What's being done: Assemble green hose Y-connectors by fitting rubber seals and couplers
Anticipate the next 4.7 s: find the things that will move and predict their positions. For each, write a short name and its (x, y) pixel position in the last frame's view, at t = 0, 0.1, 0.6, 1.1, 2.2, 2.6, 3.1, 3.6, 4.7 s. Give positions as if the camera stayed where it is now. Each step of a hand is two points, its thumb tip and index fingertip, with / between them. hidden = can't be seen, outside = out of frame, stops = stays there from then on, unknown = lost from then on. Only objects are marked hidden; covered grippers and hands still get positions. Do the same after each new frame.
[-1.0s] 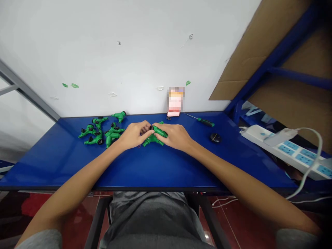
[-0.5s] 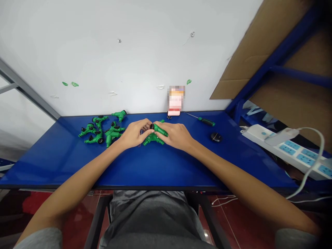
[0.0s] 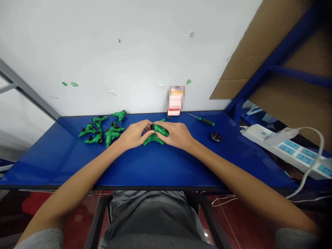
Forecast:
green hose Y-connector: (160, 130) (160, 130) (161, 129) (161, 130) (160, 129) (161, 129) (160, 126) (157, 124) (160, 125)
left hand: (154, 132)/(152, 129) (154, 132)/(153, 128) (154, 132)/(152, 128) (154, 132)/(152, 128) (147, 130)/(151, 126) (135, 132)/(144, 128) (142, 129)/(148, 124) (151, 127)/(151, 125) (153, 129)/(154, 121)
right hand: (157, 132)/(154, 124) (157, 131)/(154, 123) (158, 131)/(154, 122) (158, 131)/(154, 122) (158, 131)/(153, 123) (157, 131)/(154, 123) (157, 129)/(151, 121) (159, 125)/(151, 121) (155, 130)/(156, 123)

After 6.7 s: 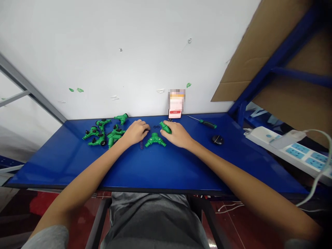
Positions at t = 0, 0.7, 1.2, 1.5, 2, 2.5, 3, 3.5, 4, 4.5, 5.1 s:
green hose Y-connector: (166, 128) (166, 129) (162, 133) (161, 135) (161, 137) (162, 136) (162, 133) (162, 135) (162, 136) stops
small black rubber O-ring: hidden (145, 124) (154, 127) (155, 128) (156, 131) (156, 131) (156, 129) (157, 129) (156, 132) (155, 135) (158, 136)
left hand: (147, 131)/(150, 131) (147, 123)/(150, 123) (155, 127)/(152, 126) (156, 129)/(154, 128) (157, 130)/(157, 131) (157, 130)/(156, 130) (156, 130)/(156, 129) (156, 133)/(155, 131) (156, 136)/(160, 131) (157, 139)/(158, 135) (159, 137)/(159, 138)
right hand: (161, 131)/(166, 132) (161, 131)/(163, 131) (158, 136)/(159, 136) (157, 138)/(160, 138) (157, 140)/(160, 141) (157, 139)/(159, 140) (158, 137)/(162, 138) (158, 136)/(161, 139) (157, 138)/(158, 140) (157, 141)/(161, 144) (157, 141)/(162, 143)

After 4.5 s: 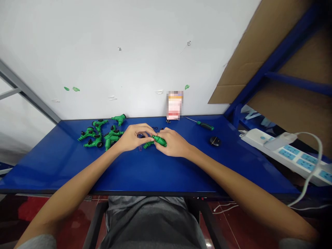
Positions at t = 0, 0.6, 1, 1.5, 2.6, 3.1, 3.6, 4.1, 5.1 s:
green hose Y-connector: (160, 140) (161, 140) (161, 133) (164, 136) (183, 115) (180, 116) (165, 127) (165, 130) (166, 131)
small black rubber O-ring: hidden hidden hidden hidden (168, 138) (160, 128) (150, 118) (156, 125) (157, 128)
left hand: (156, 140)/(157, 136) (157, 139)/(157, 139) (154, 133)/(153, 132) (158, 139)/(157, 135) (161, 138)/(163, 139) (167, 137)/(169, 140) (153, 120)/(150, 123) (157, 125)/(155, 127) (157, 130)/(154, 131)
right hand: (155, 142)/(160, 146) (155, 142)/(160, 145) (157, 139)/(154, 132) (162, 125)/(158, 132) (181, 112)/(180, 113) (179, 114)/(178, 115) (164, 129)/(162, 128) (164, 135)/(160, 132) (164, 134)/(161, 131)

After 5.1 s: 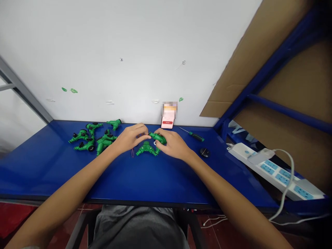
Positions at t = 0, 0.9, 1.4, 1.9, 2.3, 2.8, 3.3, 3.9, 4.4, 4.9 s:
green hose Y-connector: (159, 138) (159, 138) (160, 137) (159, 134) (159, 134) (163, 130) (166, 129) (162, 132) (159, 133) (158, 142)
left hand: (151, 137)/(147, 138) (154, 140)/(152, 134) (153, 134)/(152, 131) (153, 132)/(149, 132) (151, 133)/(150, 131) (152, 135)/(152, 132) (154, 137)/(154, 129) (153, 135)/(154, 130) (152, 135)/(152, 128) (152, 135)/(155, 130)
right hand: (157, 142)/(155, 139) (156, 142)/(154, 140) (157, 140)/(153, 136) (156, 137)/(153, 132) (160, 134)/(154, 130) (163, 131)/(155, 131) (166, 130)/(156, 130) (164, 132)/(155, 130) (154, 136)/(152, 129) (154, 138)/(153, 141)

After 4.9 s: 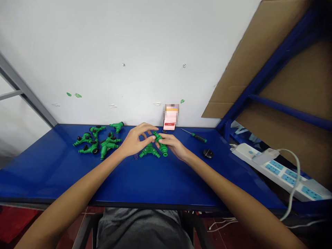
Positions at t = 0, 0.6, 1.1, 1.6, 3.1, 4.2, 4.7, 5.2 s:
green hose Y-connector: (161, 144) (166, 146) (164, 147) (158, 133) (160, 136) (161, 136) (159, 134) (159, 132)
small black valve plug: hidden hidden hidden hidden (136, 136) (145, 130) (150, 132) (149, 130)
left hand: (155, 137)/(158, 132) (157, 141)/(160, 132) (158, 139)/(158, 138) (151, 130)/(150, 130) (134, 140)/(137, 138) (146, 130)/(146, 130) (150, 132)/(149, 130) (150, 131)/(149, 130)
right hand: (158, 140)/(156, 144) (162, 141)/(158, 148) (161, 137)/(156, 150) (158, 133)/(156, 136) (158, 135)/(159, 137) (158, 135)/(159, 136) (157, 134)/(161, 133) (154, 136)/(157, 130)

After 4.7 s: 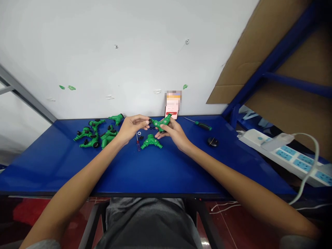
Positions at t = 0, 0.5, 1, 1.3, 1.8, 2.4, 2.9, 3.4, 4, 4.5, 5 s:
left hand: (151, 122)/(150, 121) (150, 122)/(149, 121) (151, 122)/(149, 122) (151, 123)/(150, 123) (150, 124)/(151, 123) (150, 124)/(151, 125) (150, 124)/(151, 124) (148, 124)/(151, 124) (144, 125)/(151, 127) (144, 125)/(152, 127) (148, 125)/(151, 125)
right hand: (157, 124)/(162, 123) (155, 127)/(158, 120) (153, 131)/(155, 114) (153, 131)/(155, 114) (154, 131)/(154, 115) (155, 133)/(153, 115) (155, 132)/(153, 115) (154, 131)/(153, 114) (154, 129)/(151, 115) stops

